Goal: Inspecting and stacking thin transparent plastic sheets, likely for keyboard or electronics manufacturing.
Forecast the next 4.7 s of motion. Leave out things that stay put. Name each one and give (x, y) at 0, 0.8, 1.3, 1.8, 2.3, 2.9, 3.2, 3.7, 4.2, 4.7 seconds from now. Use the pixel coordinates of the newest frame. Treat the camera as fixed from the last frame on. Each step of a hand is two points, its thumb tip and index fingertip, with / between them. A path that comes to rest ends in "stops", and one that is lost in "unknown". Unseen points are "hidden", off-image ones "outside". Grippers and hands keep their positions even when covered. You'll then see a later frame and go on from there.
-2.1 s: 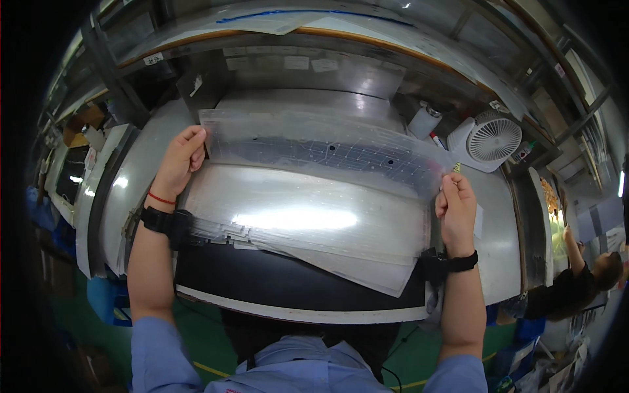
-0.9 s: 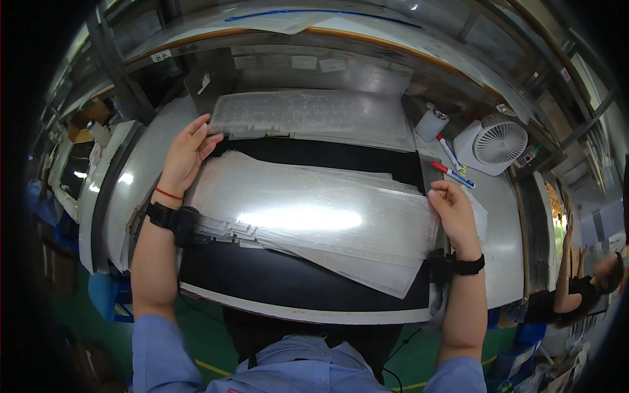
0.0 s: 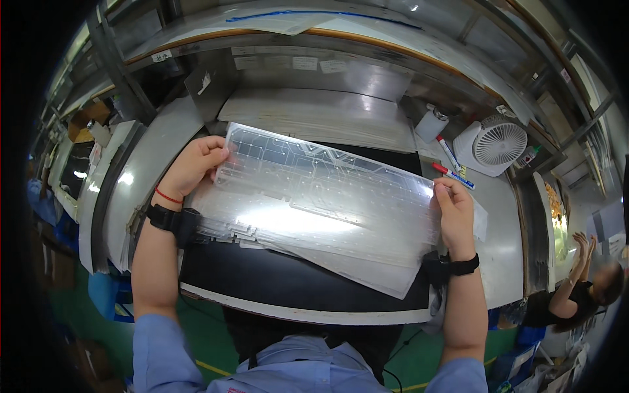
transparent keyboard circuit sheet: (325, 182) (329, 160) (334, 158) (334, 159) (333, 162) (333, 163) (324, 151) (318, 118) stops
transparent keyboard circuit sheet: hidden (314, 211) (314, 211) (314, 211) (314, 211) (314, 211) (314, 211) (311, 204) (324, 187) (347, 213)
left hand: (225, 147)/(233, 152) (207, 127)/(216, 128) (215, 133)/(228, 134) (220, 135)/(227, 139) (213, 130)/(223, 130) (221, 139)/(232, 141) (212, 131)/(221, 130) (205, 128)/(215, 123) (219, 138)/(237, 147) (292, 246)/(308, 221)
right hand: (437, 187)/(433, 183) (456, 180)/(447, 181) (444, 186)/(443, 181) (450, 182)/(443, 179) (454, 182)/(447, 177) (444, 185)/(442, 182) (441, 185)/(439, 178) (426, 199)/(423, 193) (445, 185)/(439, 179) (425, 200)/(428, 186)

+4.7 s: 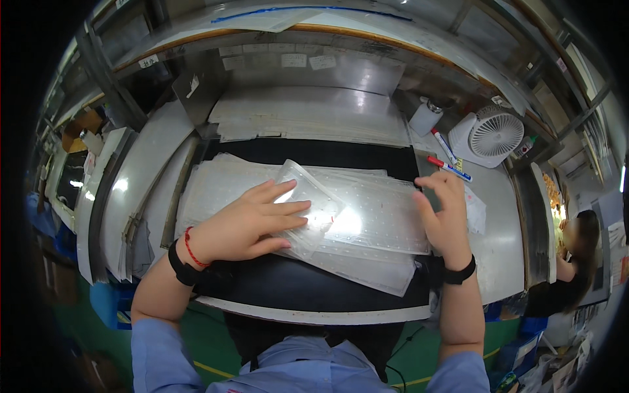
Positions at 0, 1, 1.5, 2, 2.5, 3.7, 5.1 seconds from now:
right hand: (421, 195)/(424, 180) (354, 259)/(351, 239) (353, 263)/(354, 240) (352, 264)/(355, 240) (352, 266)/(355, 243) (357, 265)/(353, 242) (351, 261)/(358, 247)

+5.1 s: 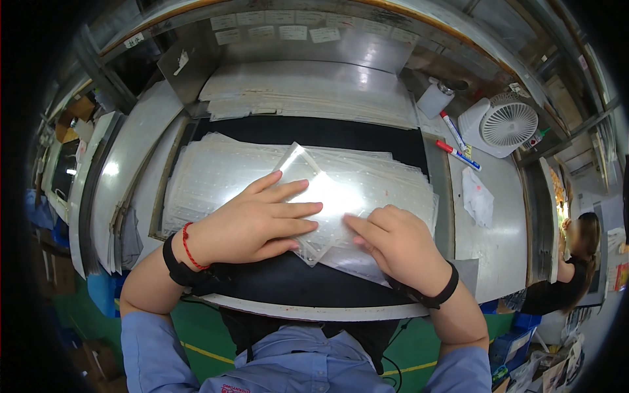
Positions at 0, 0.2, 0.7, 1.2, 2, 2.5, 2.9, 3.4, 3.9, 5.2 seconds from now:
transparent keyboard circuit sheet: (342, 200) (342, 200) (321, 188) (312, 176) (310, 89) stops
transparent keyboard circuit sheet: hidden hidden hidden hidden (306, 188) (313, 165) (317, 143) (317, 143) (309, 169) (311, 177)
right hand: (351, 253)/(358, 238) (351, 270)/(356, 249) (429, 184)/(433, 183) (453, 163)/(444, 159) (417, 193)/(423, 178) (434, 172)/(437, 159) (446, 164)/(438, 168) (453, 169)/(450, 162) (432, 189)/(433, 177) (395, 229)/(393, 222)

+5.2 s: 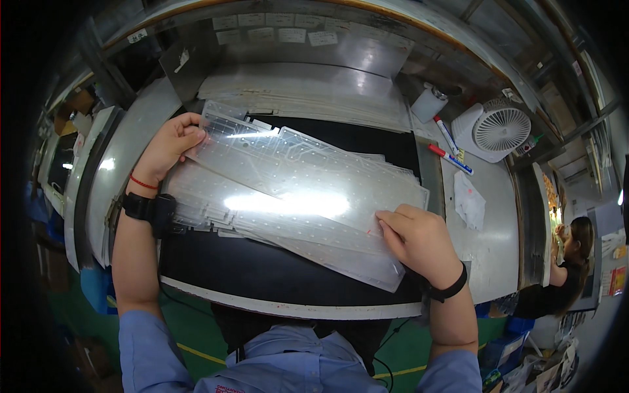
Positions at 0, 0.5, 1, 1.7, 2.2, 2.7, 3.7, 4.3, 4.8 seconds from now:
right hand: (386, 229)/(385, 222) (387, 230)/(384, 225) (386, 230)/(385, 225) (382, 229)/(384, 211) (380, 244)/(378, 219) (381, 240)/(382, 227) (375, 236)/(381, 222) (379, 233)/(379, 225) (379, 233)/(378, 226)

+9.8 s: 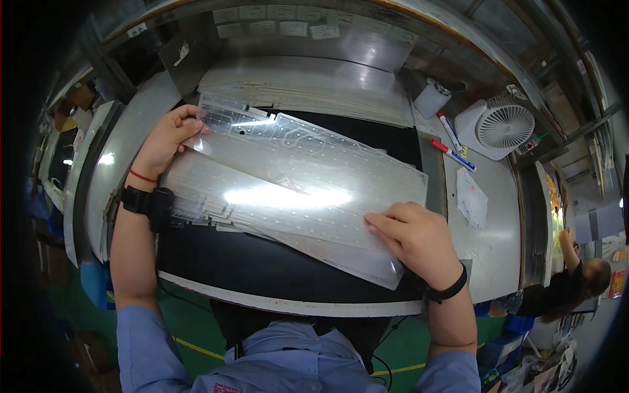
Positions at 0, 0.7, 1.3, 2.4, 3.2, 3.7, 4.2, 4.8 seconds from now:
transparent keyboard circuit sheet: (305, 162) (306, 158) (314, 136) (310, 141) (306, 84) stops
transparent keyboard circuit sheet: hidden hidden (296, 190) (296, 190) (296, 190) (295, 185) (307, 166) (331, 191)
left hand: (200, 121)/(205, 117) (196, 119)/(200, 116) (192, 110)/(200, 107) (196, 113)/(200, 115) (185, 105)/(196, 99) (187, 104)/(197, 99) (193, 108)/(213, 118) (275, 234)/(299, 202)
right hand: (378, 232)/(375, 218) (433, 188)/(436, 184) (436, 166)/(429, 172) (426, 178)/(430, 179) (403, 214)/(411, 204) (413, 192)/(417, 179) (443, 168)/(441, 164) (431, 190)/(438, 182)

